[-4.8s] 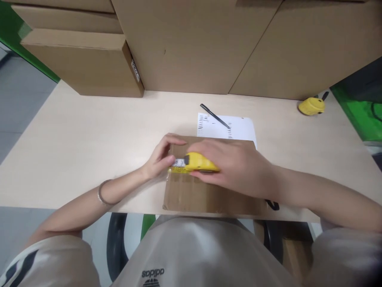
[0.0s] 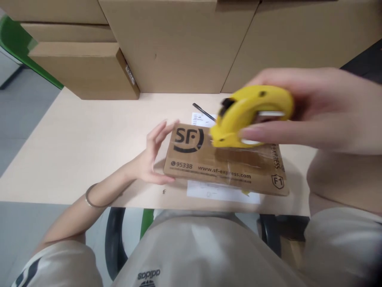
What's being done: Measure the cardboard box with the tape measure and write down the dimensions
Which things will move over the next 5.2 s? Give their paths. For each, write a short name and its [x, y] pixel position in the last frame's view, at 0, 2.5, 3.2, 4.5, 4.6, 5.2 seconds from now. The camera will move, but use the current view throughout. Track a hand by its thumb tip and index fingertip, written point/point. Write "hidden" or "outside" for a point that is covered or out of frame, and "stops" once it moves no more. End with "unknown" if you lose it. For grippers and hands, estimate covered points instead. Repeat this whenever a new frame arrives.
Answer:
small cardboard box with yellow tape: [226, 158] [216, 155] [201, 162] [199, 159] [199, 159] [199, 154]
yellow tape measure with black strap: [252, 117] [186, 111] [212, 171] [211, 174] stops
black pen: [205, 112] [205, 112] [205, 112] [221, 101] [224, 112] [221, 109]
left hand: [174, 187]/[163, 121] [165, 177]/[156, 119] [163, 136]/[172, 133] [159, 142]/[172, 138] stops
right hand: [236, 130]/[238, 119] [174, 133]/[174, 101] [209, 157]/[209, 147] [195, 119]/[204, 117] [196, 121]/[204, 118] [196, 124]/[203, 122]

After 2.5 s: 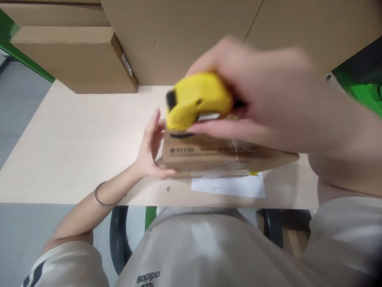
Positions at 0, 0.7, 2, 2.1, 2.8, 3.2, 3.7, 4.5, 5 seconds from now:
small cardboard box with yellow tape: [227, 151] [208, 159] stops
yellow tape measure with black strap: [199, 101] [221, 167] stops
black pen: [212, 104] [212, 104] [226, 91] [230, 103] [227, 101] [227, 101] [229, 101] [230, 97] [227, 100]
left hand: [171, 175]/[159, 113] [167, 131]/[175, 128] [162, 137]/[175, 133] [162, 138]/[176, 133] [160, 135]/[178, 132] [163, 137]/[177, 132] stops
right hand: [185, 127]/[183, 91] [219, 153]/[217, 143] [199, 112]/[208, 110] [199, 115]/[207, 112] [200, 118]/[207, 115] [200, 118]/[207, 115] [204, 118]/[209, 115] [203, 115]/[209, 113] [200, 117]/[207, 116]

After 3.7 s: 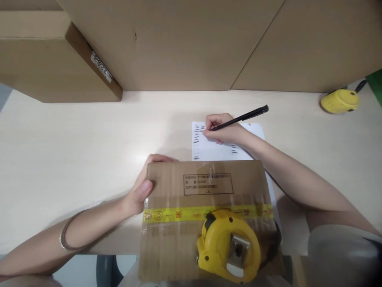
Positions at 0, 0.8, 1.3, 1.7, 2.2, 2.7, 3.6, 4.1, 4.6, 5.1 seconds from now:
small cardboard box with yellow tape: [208, 217] [209, 217] [209, 217] [209, 217] [209, 217] [209, 218] [208, 215] [207, 208] [205, 201] [211, 213]
yellow tape measure with black strap: [229, 246] [229, 246] [229, 246] [229, 246] [229, 246] [229, 246] [229, 246] [229, 246] [227, 252] [144, 206]
black pen: [238, 120] [240, 115] [235, 119] [237, 118] [237, 117] [237, 115] [210, 108] [219, 145] stops
left hand: [148, 185]/[169, 164] [147, 185]/[169, 164] [147, 185]/[169, 164] [147, 185]/[169, 164] [147, 186]/[169, 165] [148, 185]/[169, 164] [147, 182]/[167, 163] [151, 181]/[153, 156] [130, 174]/[161, 174] [120, 178]/[164, 170]
right hand: [204, 136]/[210, 132] [203, 133]/[212, 131] [200, 135]/[209, 134] [200, 135]/[210, 133] [202, 136]/[210, 133] [204, 135]/[212, 132] [209, 128]/[229, 132] [262, 145]/[252, 148] [211, 273]/[225, 220] [142, 221]/[140, 201]

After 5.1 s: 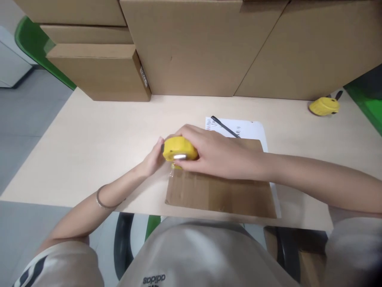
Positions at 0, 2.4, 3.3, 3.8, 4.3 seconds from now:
small cardboard box with yellow tape: [220, 180] [222, 169] [222, 169] [219, 169] [231, 158]
yellow tape measure with black strap: [180, 149] [253, 132] [277, 209] [318, 159] [368, 121]
left hand: [161, 137]/[186, 142] [233, 225]/[248, 207] unknown
right hand: [178, 159]/[177, 147] [253, 138]/[237, 136] [272, 218]/[262, 216] [298, 172]/[296, 161] [327, 136]/[335, 118]

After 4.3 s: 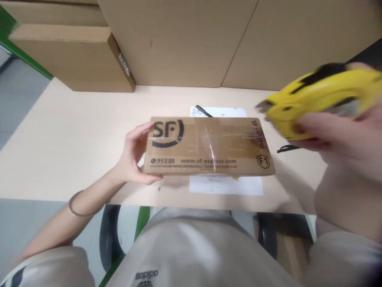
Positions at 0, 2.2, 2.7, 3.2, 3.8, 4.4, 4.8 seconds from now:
small cardboard box with yellow tape: [208, 147] [208, 154] [204, 171] [199, 164] stops
yellow tape measure with black strap: [319, 102] [168, 124] [219, 149] [203, 168] stops
black pen: [205, 112] [205, 112] [205, 112] [205, 112] [218, 89] [222, 98] [223, 98]
left hand: [165, 181]/[150, 124] [161, 182]/[139, 119] [161, 138]/[170, 133] [161, 134]/[165, 130] [160, 134]/[168, 130] [158, 137]/[171, 128] [158, 137]/[170, 129]
right hand: [284, 118]/[296, 102] [170, 142]/[166, 121] [204, 163]/[197, 138] [212, 125]/[215, 124] [202, 104]/[209, 109] [194, 114]/[205, 110] [199, 117]/[207, 112]

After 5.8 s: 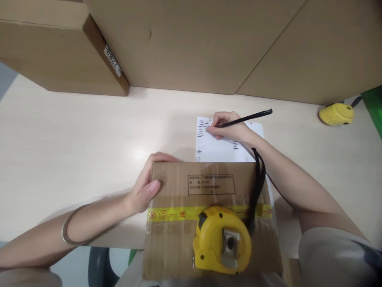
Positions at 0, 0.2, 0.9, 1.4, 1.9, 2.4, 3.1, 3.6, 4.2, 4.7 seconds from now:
black pen: [242, 119] [242, 119] [243, 119] [244, 118] [246, 116] [246, 116] [246, 115] [245, 116] [223, 112] [231, 139]
left hand: [157, 184]/[175, 163] [157, 184]/[174, 163] [158, 185]/[174, 162] [157, 185]/[174, 162] [157, 186]/[174, 163] [157, 186]/[173, 163] [156, 186]/[174, 163] [158, 186]/[175, 163] [156, 183]/[173, 163] [154, 178]/[173, 178]
right hand: [201, 132]/[215, 129] [201, 132]/[215, 129] [202, 132]/[216, 129] [204, 132]/[217, 128] [205, 132]/[218, 128] [208, 132]/[218, 128] [212, 132]/[219, 128] [213, 132]/[219, 129] [219, 131]/[238, 137] [272, 135]/[257, 144]

